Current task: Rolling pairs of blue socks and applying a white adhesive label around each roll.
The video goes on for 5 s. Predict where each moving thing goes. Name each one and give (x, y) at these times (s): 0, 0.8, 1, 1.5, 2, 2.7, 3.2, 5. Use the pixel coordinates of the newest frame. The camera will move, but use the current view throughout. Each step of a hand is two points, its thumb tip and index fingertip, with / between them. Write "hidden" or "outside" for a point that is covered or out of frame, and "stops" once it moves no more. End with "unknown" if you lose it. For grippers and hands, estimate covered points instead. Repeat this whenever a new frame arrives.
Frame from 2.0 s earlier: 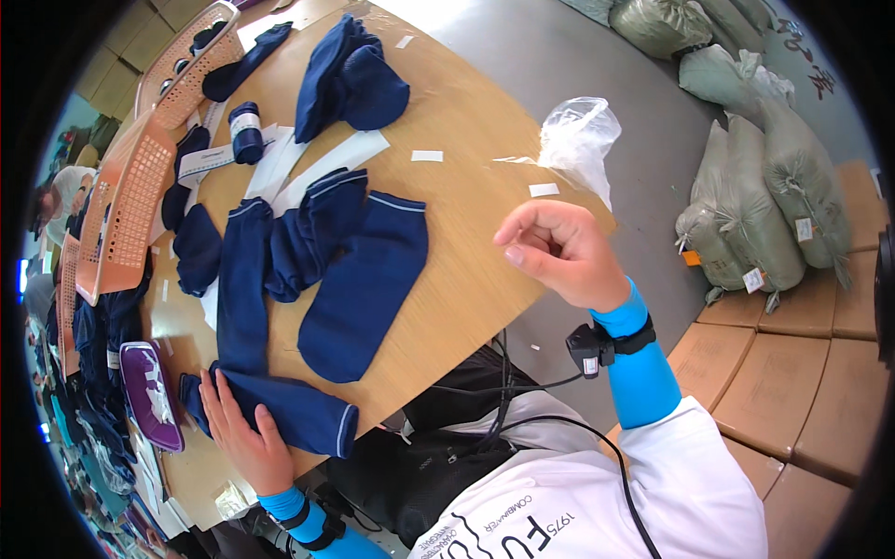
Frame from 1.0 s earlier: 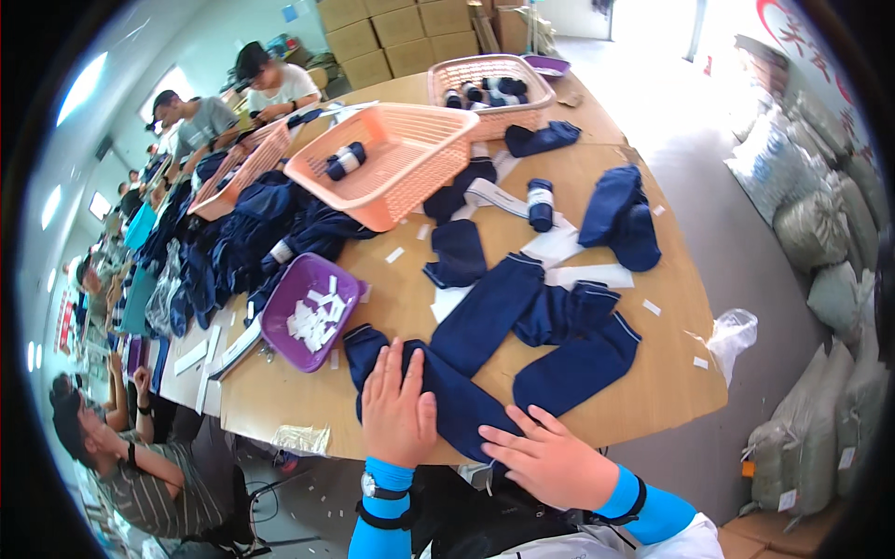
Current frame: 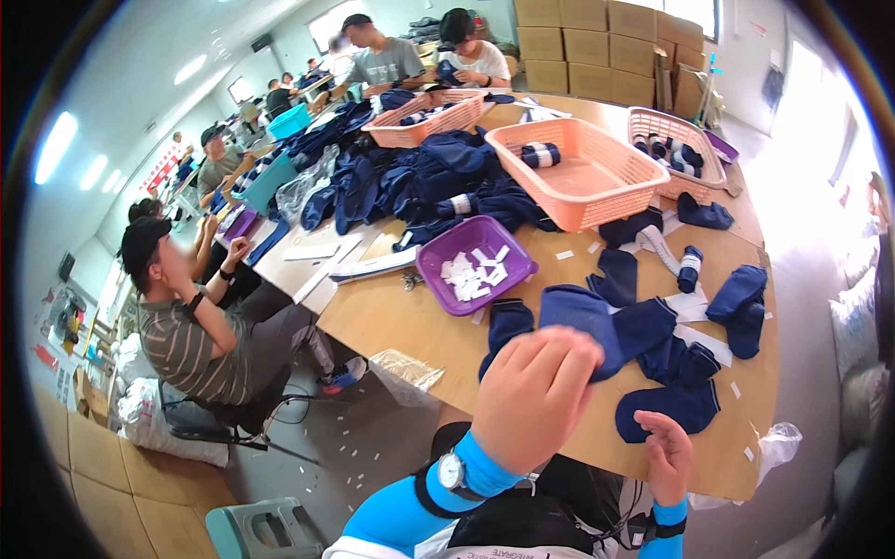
navy blue sock: (580, 324) (567, 339) (558, 343) (551, 377) (554, 400) (548, 405) (551, 405) (544, 391)
left hand: (580, 380)/(591, 360) (581, 389)/(577, 338) (578, 408)/(576, 353) (537, 409)/(541, 396) (569, 450)/(575, 406) (564, 459)/(582, 417) (563, 457)/(582, 410) (325, 240)/(325, 244)
right hand: (651, 441)/(647, 419) (654, 435)/(645, 422) (648, 428)/(636, 414) (581, 414)/(583, 377) (581, 406)/(583, 376) (631, 460)/(635, 424) (666, 448)/(657, 433) (681, 431)/(677, 419)

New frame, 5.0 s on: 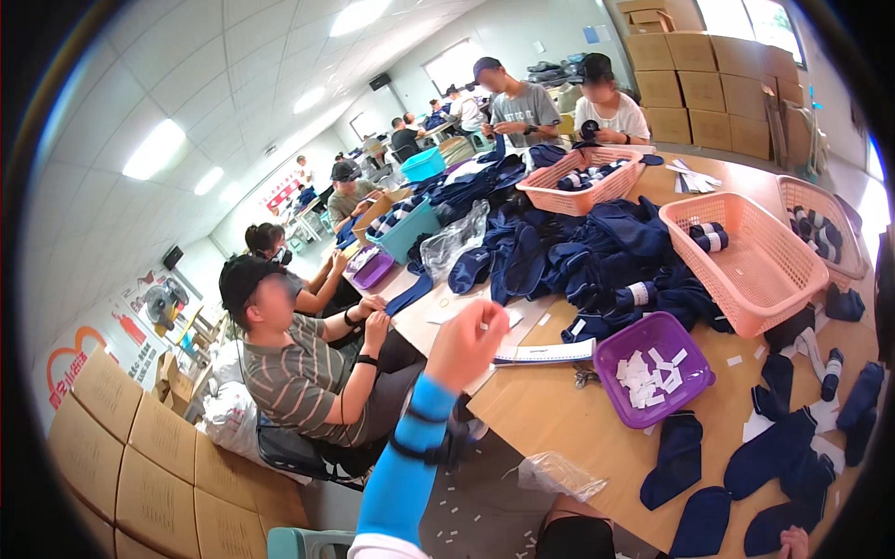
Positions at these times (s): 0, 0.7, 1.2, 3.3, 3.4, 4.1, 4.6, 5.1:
navy blue sock: hidden hidden (630, 546) (735, 530) (735, 529) (720, 530) (740, 515) (741, 511)
left hand: (504, 319)/(500, 321) (500, 270)/(488, 271) (643, 548)/(653, 513) outside/(728, 546) outside/(726, 547) (692, 545)/(694, 542) (714, 551)/(724, 527) (714, 550)/(731, 523)

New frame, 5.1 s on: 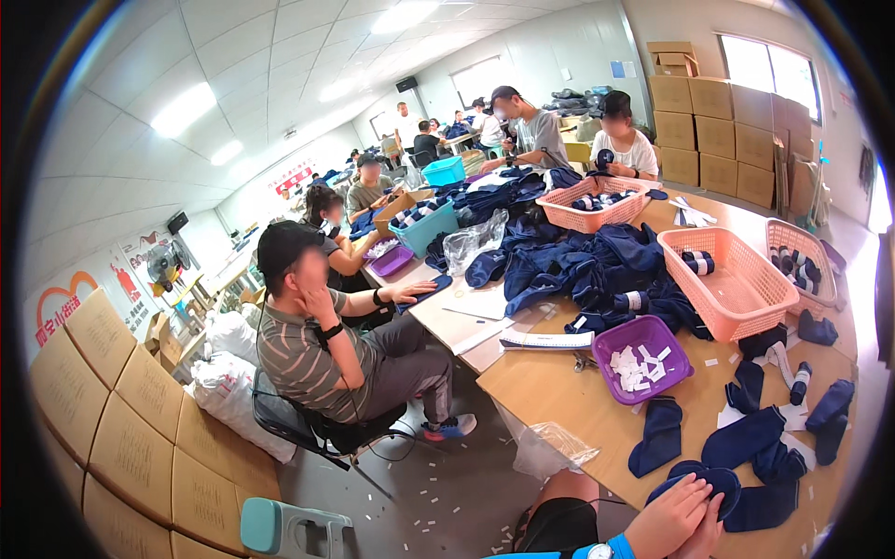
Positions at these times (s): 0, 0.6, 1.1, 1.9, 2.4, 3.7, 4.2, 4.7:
navy blue sock: (684, 470) (684, 470) (676, 485) (666, 503) (631, 459) (681, 491) (672, 498) (664, 512)
navy blue sock: (715, 488) (720, 488) (716, 489) (733, 504) (695, 491) (701, 466) (687, 465) (677, 479)
left hand: (693, 520)/(707, 496) (691, 531)/(712, 509) (665, 525)/(684, 490) (650, 535)/(673, 518) (622, 492)/(640, 472) (665, 520)/(687, 502) (654, 529)/(679, 512) (647, 538)/(671, 532)
right hand: (722, 495)/(707, 485) (733, 493)/(714, 480) (756, 493)/(737, 475) (736, 516)/(739, 504) (690, 534)/(698, 506) (667, 557)/(667, 533) (671, 552)/(669, 540) (669, 554)/(673, 539)

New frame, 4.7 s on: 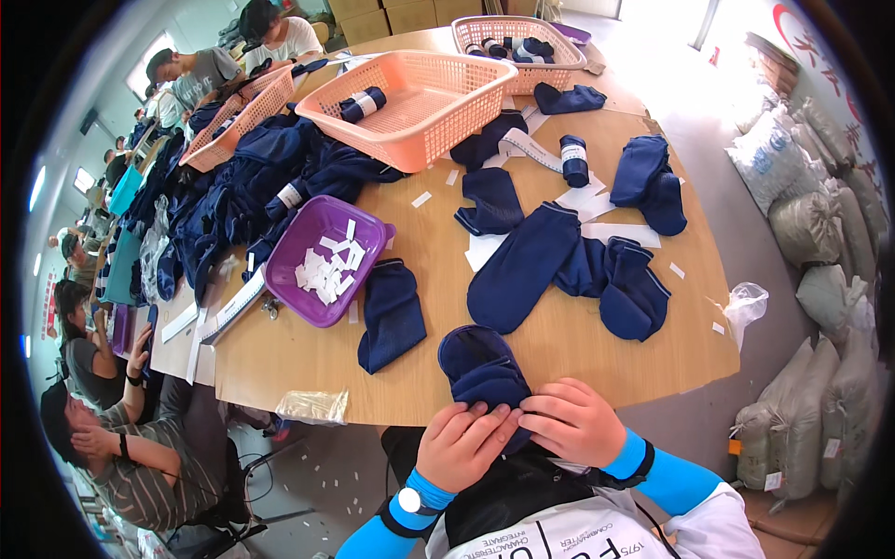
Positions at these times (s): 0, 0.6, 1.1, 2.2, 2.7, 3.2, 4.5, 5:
left hand: (496, 432)/(516, 414) (487, 419)/(494, 404) (477, 425)/(484, 406) (465, 388)/(456, 369) (434, 361)/(427, 345) (440, 344)/(434, 341) (482, 358)/(466, 339) (473, 364)/(463, 334)
right hand: (538, 430)/(525, 421) (507, 403)/(520, 402) (500, 415)/(508, 402) (467, 364)/(467, 350) (462, 359)/(469, 351) (459, 344)/(462, 342) (463, 320)/(469, 323) (471, 322)/(478, 330)

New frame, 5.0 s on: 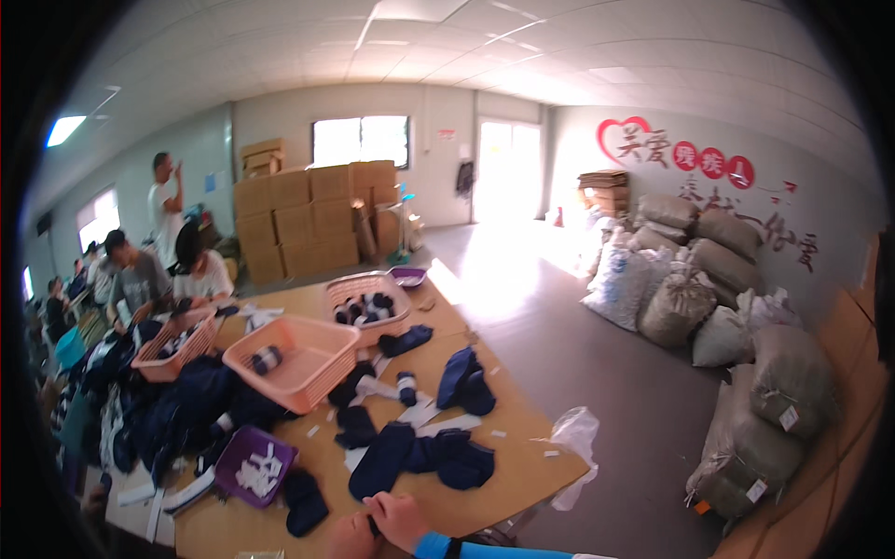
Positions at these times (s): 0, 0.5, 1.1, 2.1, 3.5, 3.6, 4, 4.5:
navy blue sock: hidden (376, 531) (372, 551) (384, 540) (395, 533) (397, 535) (402, 530) (418, 518)
left hand: (380, 535)/(365, 515) (394, 541)/(372, 519) (403, 555)/(375, 541) outside/(411, 542) (403, 548)/(391, 524) (406, 549)/(395, 525) (410, 542)/(397, 516) (422, 533)/(401, 509)
right hand: (365, 502)/(373, 508) (384, 546)/(374, 521) outside/(384, 550) outside/(390, 547) (406, 547)/(387, 518) (410, 549)/(389, 521) (412, 545)/(401, 513) (424, 530)/(402, 503)

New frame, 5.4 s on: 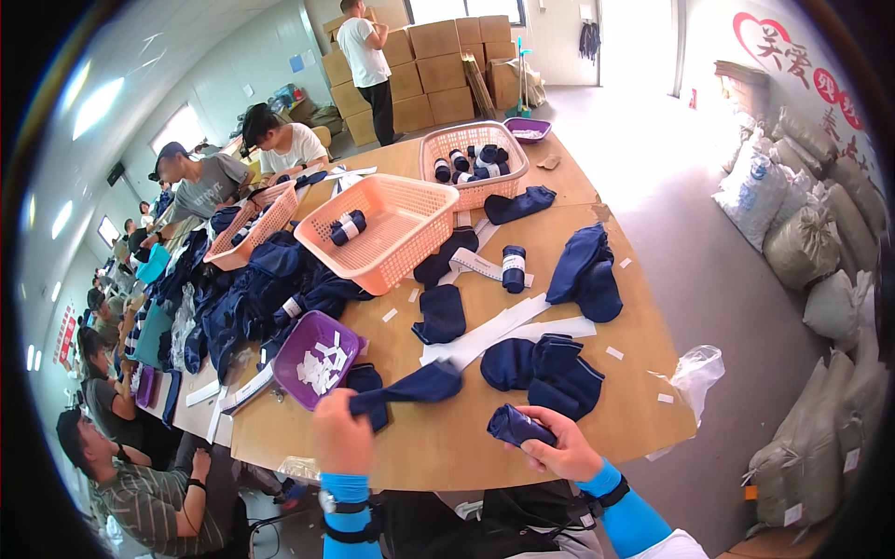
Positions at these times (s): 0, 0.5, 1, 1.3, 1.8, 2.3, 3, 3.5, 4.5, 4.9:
navy blue sock: (522, 429) (525, 429) (530, 427) (545, 422) (543, 417) (533, 428) (420, 276) (429, 263) (430, 258) (464, 214)
long navy blue sock: (408, 390) (367, 433) stops
white label strip: (492, 331) (487, 336) (461, 425) (505, 451) (462, 441) (449, 453) (403, 302) (420, 274) (431, 272) (452, 247)
left hand: (357, 411)/(350, 393) (458, 417)/(448, 377) (469, 492)/(453, 446) (511, 500)/(512, 459) (474, 495)/(476, 465) (489, 494)/(494, 485) (421, 320)/(419, 302) (448, 288)/(450, 273) (457, 290)/(441, 256) (473, 288)/(435, 279)
right hand: (523, 446)/(512, 410) (527, 446)/(517, 413) (532, 442)/(523, 407) (545, 440)/(542, 396) (543, 435)/(541, 396) (532, 449)/(531, 409) (436, 310)/(418, 246) (453, 292)/(416, 224) (443, 256)/(429, 233) (478, 208)/(471, 195)

